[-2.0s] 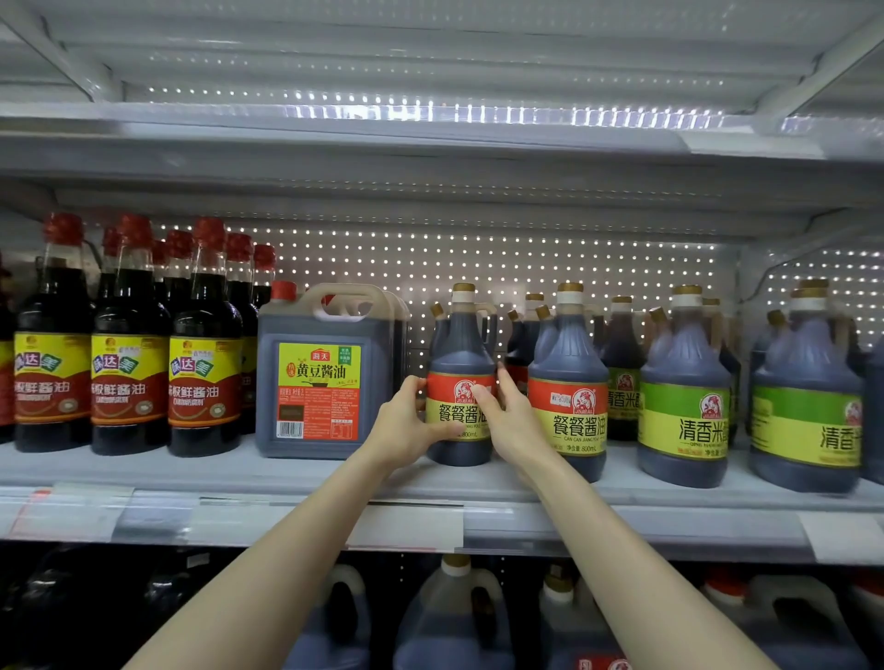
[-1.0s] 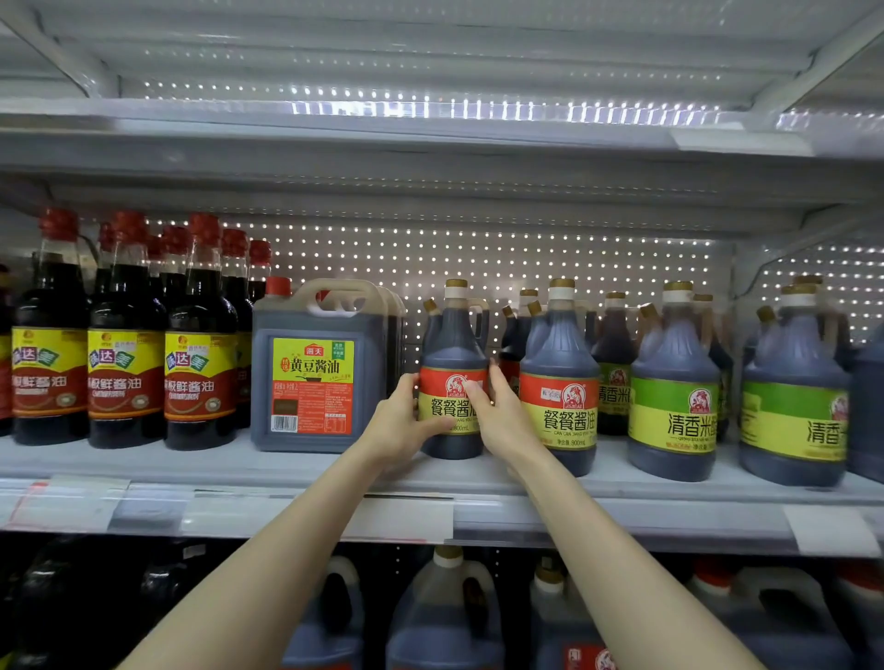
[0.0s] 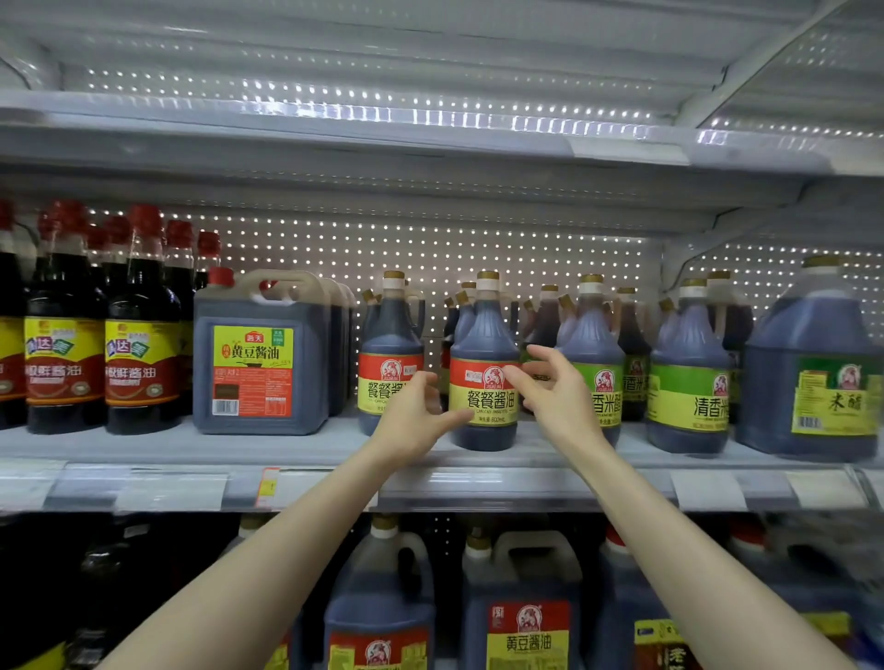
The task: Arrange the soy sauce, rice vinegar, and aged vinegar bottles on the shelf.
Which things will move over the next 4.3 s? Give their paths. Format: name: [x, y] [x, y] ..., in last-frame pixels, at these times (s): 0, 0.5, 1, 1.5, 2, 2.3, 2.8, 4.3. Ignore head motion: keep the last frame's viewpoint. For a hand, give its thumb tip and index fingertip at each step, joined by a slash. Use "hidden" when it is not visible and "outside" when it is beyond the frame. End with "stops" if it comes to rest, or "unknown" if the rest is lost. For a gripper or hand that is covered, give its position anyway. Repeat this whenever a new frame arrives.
left hand: [473, 409]/[441, 373] [491, 414]/[460, 380] [490, 415]/[462, 384] [486, 415]/[465, 388] [482, 413]/[462, 387] [480, 410]/[459, 384] [475, 408]/[455, 379] [474, 406]/[456, 379]
right hand: [506, 365]/[522, 341] [500, 367]/[513, 343] [501, 372]/[514, 348] [497, 372]/[507, 353] [495, 369]/[504, 351] [492, 367]/[503, 350] [490, 368]/[498, 352] [491, 370]/[492, 353]

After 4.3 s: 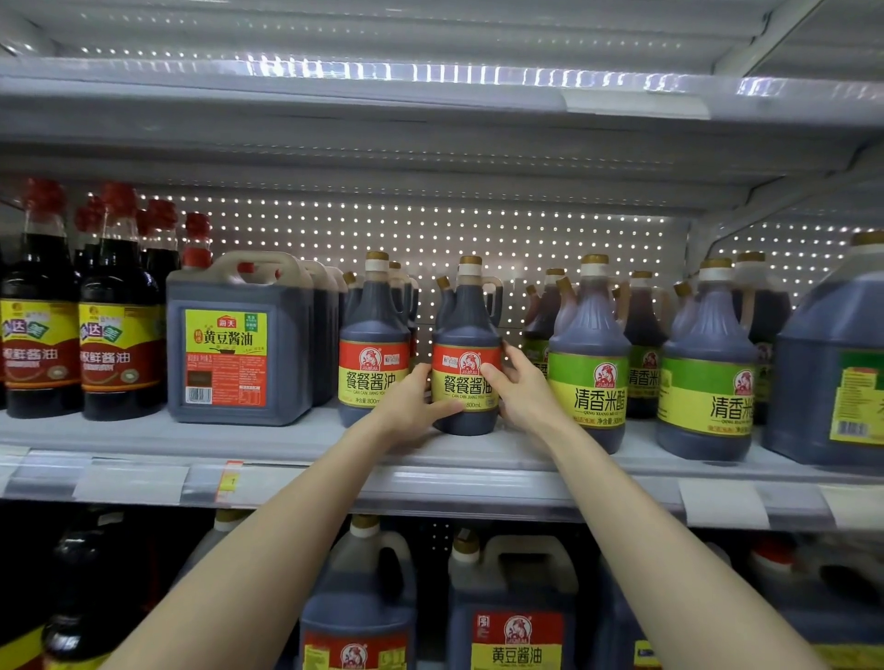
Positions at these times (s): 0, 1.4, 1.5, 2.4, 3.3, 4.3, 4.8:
small rice vinegar bottle with green-yellow label: [588, 363] [588, 363] [588, 363] [579, 362] [569, 359] stops
left hand: [461, 400]/[445, 370] [552, 382]/[525, 360] [574, 392]/[542, 363] [586, 404]/[557, 373] [580, 395]/[553, 369] [575, 397]/[551, 370] [573, 398]/[549, 371]
right hand: [481, 361]/[486, 343] [601, 356]/[602, 342] [621, 357]/[627, 340] [599, 355]/[609, 324] [589, 358]/[591, 335] stops

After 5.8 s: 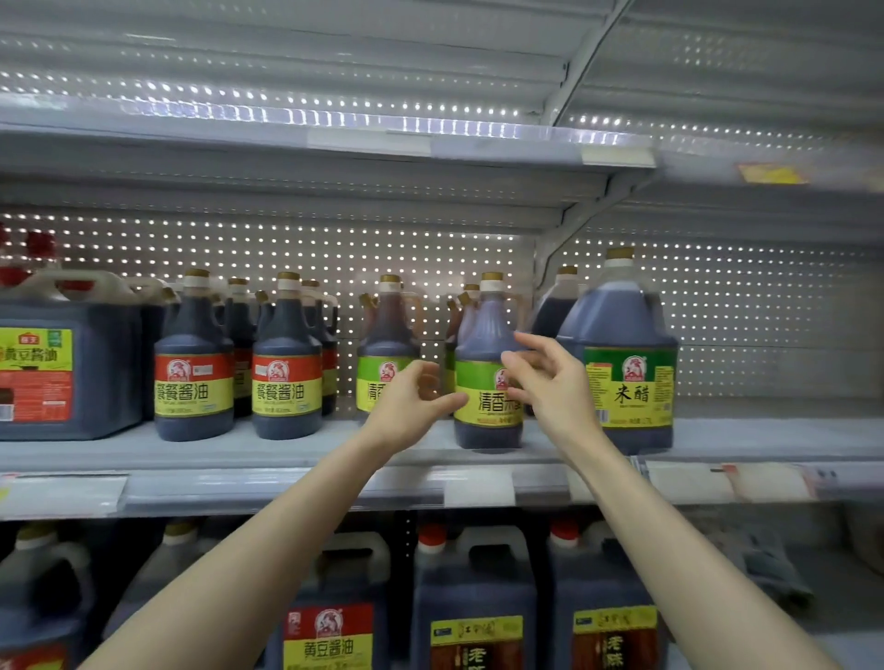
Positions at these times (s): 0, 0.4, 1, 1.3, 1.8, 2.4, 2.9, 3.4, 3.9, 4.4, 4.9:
left hand: [467, 392]/[442, 367] [503, 410]/[470, 377] [490, 407]/[461, 380] [488, 402]/[460, 378] [484, 399]/[460, 375] [478, 399]/[460, 378] [477, 398]/[460, 384] [477, 397]/[458, 382] [476, 397]/[458, 382] [523, 376]/[493, 350] [620, 385]/[564, 343]
right hand: [506, 352]/[510, 332] [510, 366]/[518, 342] [502, 363]/[510, 339] [499, 364]/[507, 340] [496, 363]/[504, 341] [492, 366]/[498, 346] [490, 366]/[494, 352] [490, 366]/[492, 353] [490, 364]/[496, 349] [551, 334]/[560, 315] [670, 350]/[677, 328]

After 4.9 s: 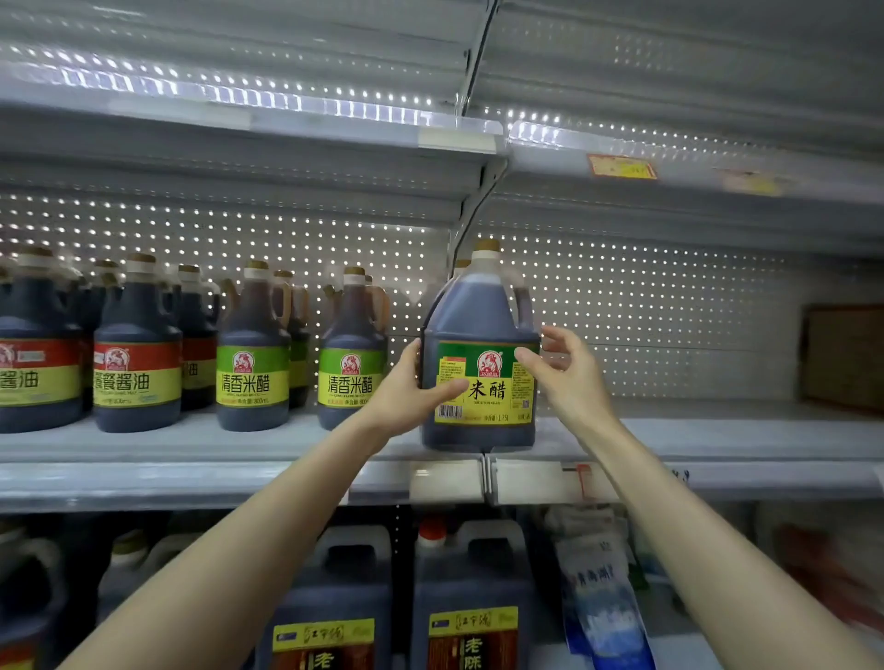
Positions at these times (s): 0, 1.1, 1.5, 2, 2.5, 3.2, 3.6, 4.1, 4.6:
left hand: [465, 380]/[427, 336] [465, 377]/[444, 329] [462, 376]/[446, 342] [459, 375]/[444, 345] [459, 373]/[443, 348] [458, 374]/[445, 352] stops
right hand: [519, 345]/[535, 323] [501, 358]/[502, 338] [498, 357]/[499, 339] [497, 355]/[496, 342] [497, 355]/[495, 350] stops

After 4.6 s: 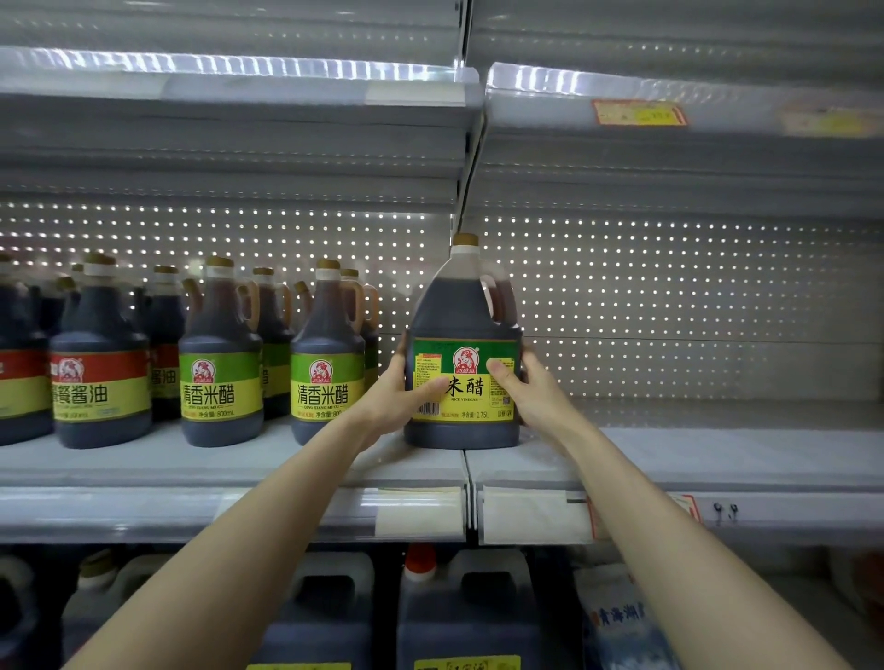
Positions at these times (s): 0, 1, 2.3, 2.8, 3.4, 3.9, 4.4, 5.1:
large rice vinegar jug with green-yellow label: [464, 349] [396, 370] hidden hidden hidden hidden hidden hidden
left hand: [445, 381]/[436, 359] outside unknown
right hand: [489, 358]/[493, 357] [24, 357]/[92, 308] unknown

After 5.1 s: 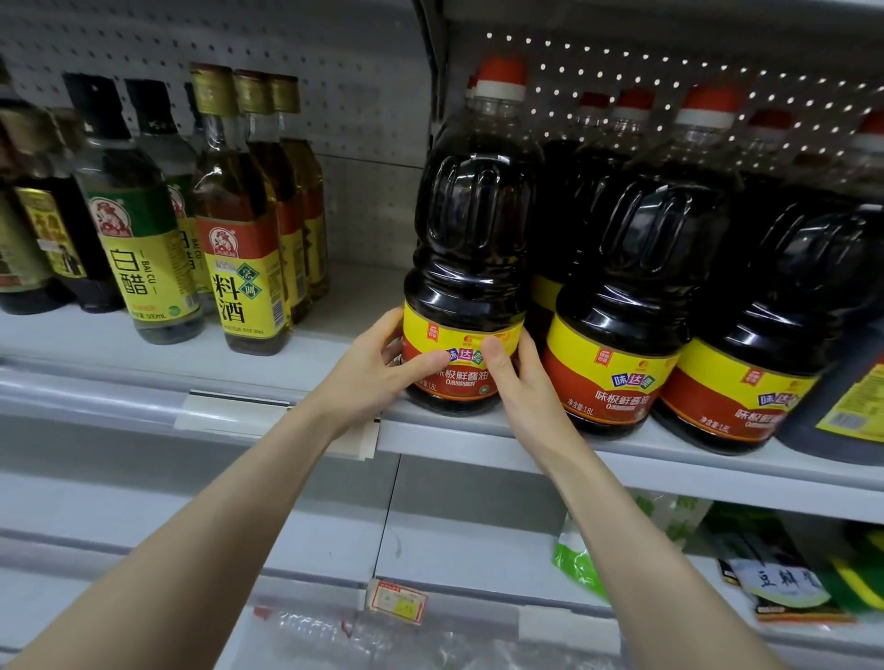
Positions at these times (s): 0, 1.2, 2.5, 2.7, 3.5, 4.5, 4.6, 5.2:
left hand: [448, 355]/[441, 310] [447, 353]/[443, 311] [609, 394]/[557, 349] [604, 392]/[561, 345] [580, 384]/[555, 334] [646, 406]/[611, 379] [677, 412]/[642, 387] [760, 406]/[678, 351]
right hand: [483, 337]/[490, 299] [475, 335]/[489, 299] [646, 383]/[666, 330] [645, 385]/[660, 332] [634, 382]/[655, 333] [768, 414]/[760, 381] [805, 421]/[800, 394] [821, 404]/[820, 362]

